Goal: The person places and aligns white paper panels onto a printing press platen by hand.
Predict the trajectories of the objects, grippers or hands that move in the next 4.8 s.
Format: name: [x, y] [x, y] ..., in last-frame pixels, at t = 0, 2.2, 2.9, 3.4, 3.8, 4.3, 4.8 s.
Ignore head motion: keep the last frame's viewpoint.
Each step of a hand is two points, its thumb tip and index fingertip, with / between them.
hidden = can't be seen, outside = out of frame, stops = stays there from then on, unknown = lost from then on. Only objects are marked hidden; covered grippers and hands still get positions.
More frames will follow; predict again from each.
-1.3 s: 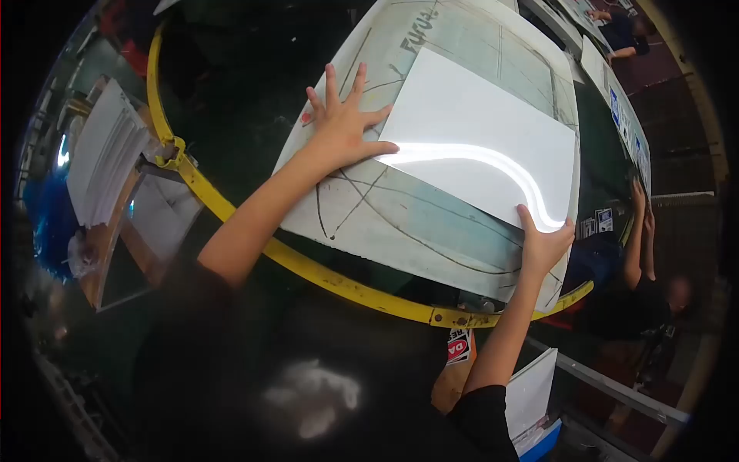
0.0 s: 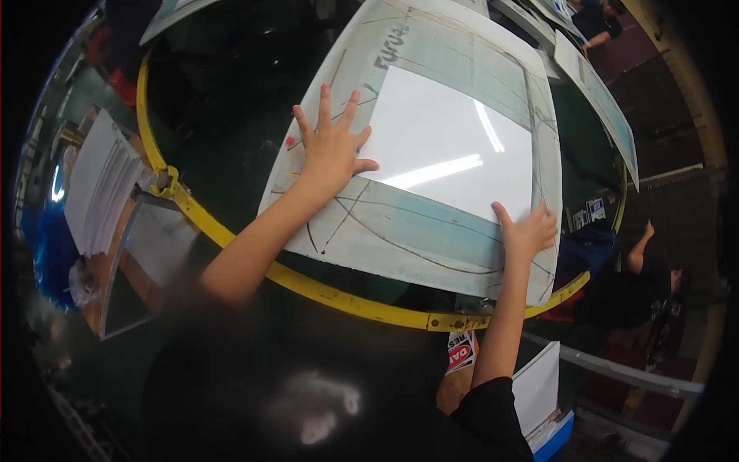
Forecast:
glossy white paper sheet: [453, 141] outside stops
glossy white paper sheet: hidden [524, 406] [534, 338] [536, 296] [506, 221] [466, 144] [453, 139]
left hand: [374, 169]/[368, 135] [444, 455]/[485, 417] unknown
right hand: [499, 207]/[539, 205] [429, 410]/[460, 440] unknown

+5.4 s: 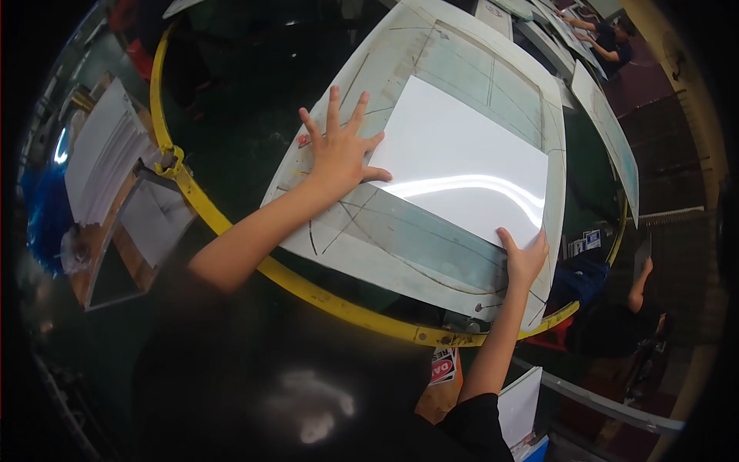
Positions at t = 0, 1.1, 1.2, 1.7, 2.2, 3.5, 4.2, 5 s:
glossy white paper sheet: [464, 159] [487, 199] stops
glossy white paper sheet: [518, 407] [518, 407] [518, 407] [514, 425] [553, 440] [500, 320] [482, 225] [468, 165]
left hand: [388, 180]/[380, 140] [469, 305]/[490, 298] [481, 359]/[504, 357] [437, 404]/[460, 405] outside/[497, 439] [398, 298]/[404, 269] [387, 229]/[395, 174] unknown
right hand: [504, 230]/[538, 227] [485, 418]/[513, 411] [473, 425]/[501, 416] [489, 441]/[502, 433] outside [517, 382]/[539, 378] [517, 296]/[555, 284] [512, 233]/[552, 229]

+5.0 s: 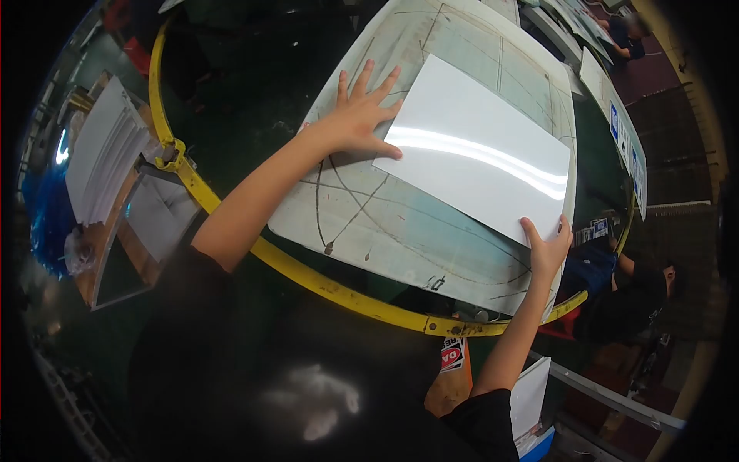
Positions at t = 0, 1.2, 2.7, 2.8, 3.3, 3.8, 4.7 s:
glossy white paper sheet: [479, 150] [462, 143] [596, 280] stops
glossy white paper sheet: [529, 395] [529, 395] [529, 395] [529, 395] [534, 429] [568, 402] [520, 313]
right hand: [525, 220]/[564, 217] [519, 218]/[554, 210] [481, 418]/[506, 398] [486, 420]/[509, 402] [516, 456]/[532, 444] [480, 453]/[484, 443] [529, 379]/[535, 379]

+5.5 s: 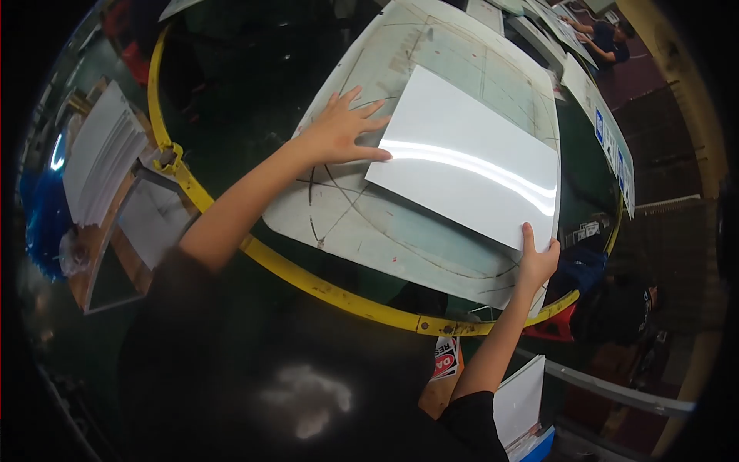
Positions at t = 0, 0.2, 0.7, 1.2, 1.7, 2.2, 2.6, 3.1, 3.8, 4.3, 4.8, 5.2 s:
glossy white paper sheet: [471, 156] [465, 148] [453, 150] [449, 149] [448, 144] [455, 148] [508, 190] stops
glossy white paper sheet: [518, 398] [518, 398] [518, 398] [518, 398] [518, 398] [518, 398] [518, 398] [518, 398] [564, 451] [562, 341] [532, 322] [536, 264]
left hand: [386, 162]/[386, 120] [383, 154]/[384, 115] [382, 152]/[382, 117] [381, 154]/[382, 119] [381, 155]/[382, 124] [380, 153]/[380, 128] [386, 162]/[414, 129] [413, 321]/[431, 307] [449, 393]/[464, 390] [486, 433]/[498, 415] [463, 367]/[474, 339] [457, 294]/[461, 266]
right hand: [527, 225]/[544, 238] [525, 216]/[545, 230] [519, 214]/[537, 226] [515, 212]/[533, 224] [512, 211]/[531, 225] [507, 212]/[523, 213] [524, 275]/[541, 257] [479, 416]/[504, 397] outside [472, 427]/[490, 424] [533, 394]/[562, 387] [541, 342]/[568, 338]

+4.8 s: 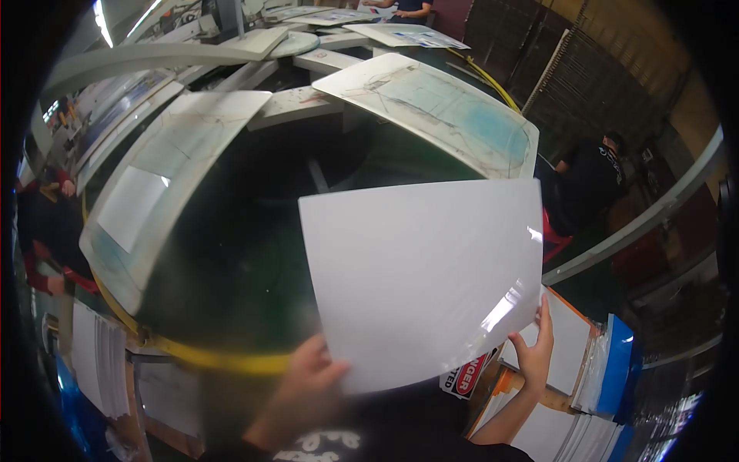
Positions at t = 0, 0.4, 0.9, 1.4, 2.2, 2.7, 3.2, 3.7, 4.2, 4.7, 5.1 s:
glossy white paper sheet: [427, 277] [386, 230] [309, 193] [295, 191] [280, 204] [272, 207] [281, 205] [294, 281] stops
glossy white paper sheet: [563, 344] [563, 344] [563, 344] [563, 344] [563, 344] [563, 344] [563, 344] [563, 344] [541, 334] [602, 327] [521, 248]
left hand: [347, 362]/[349, 333] [312, 308]/[297, 286] [261, 257]/[244, 218] [257, 251]/[239, 217] [253, 255]/[235, 220] [252, 254]/[237, 224] [248, 254]/[236, 215] [287, 345]/[264, 299] [288, 356]/[274, 317] [316, 376]/[315, 337] [421, 424]/[438, 364]
right hand: [504, 333]/[545, 297] [476, 280]/[507, 253] [403, 214]/[435, 190] [385, 203]/[417, 180] [377, 216]/[408, 194] [376, 216]/[406, 197] [378, 218]/[388, 203] [505, 369]/[515, 329] [531, 364]/[535, 341] [598, 371]/[604, 362] [443, 399]/[450, 396]

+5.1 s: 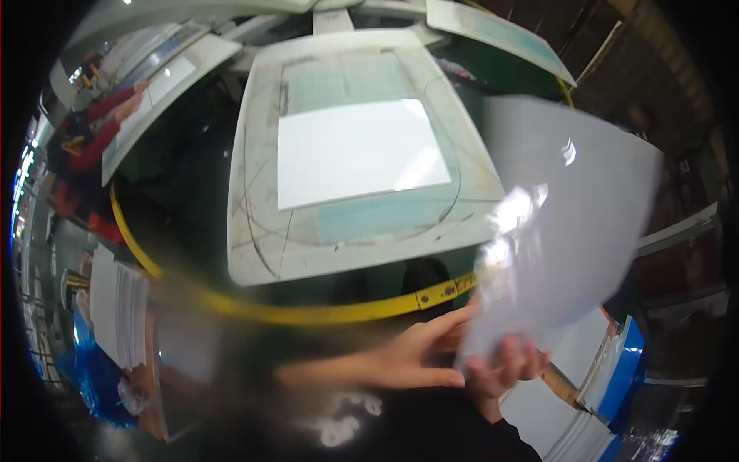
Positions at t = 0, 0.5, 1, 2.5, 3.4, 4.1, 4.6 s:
glossy white paper sheet: [560, 219] [429, 206] [417, 206] [329, 146] [329, 153] [331, 153] [335, 149]
left hand: [457, 376]/[479, 315] [345, 302]/[342, 274] [327, 290]/[309, 261] [285, 196]/[268, 170] [286, 195]/[274, 170] [286, 195]/[272, 169] [283, 191]/[285, 164]
right hand: [478, 354]/[487, 350] [500, 309]/[569, 271] [506, 284]/[535, 253] [405, 163]/[441, 143] [407, 170]/[441, 152] [410, 171]/[443, 151] [417, 182]/[420, 163]

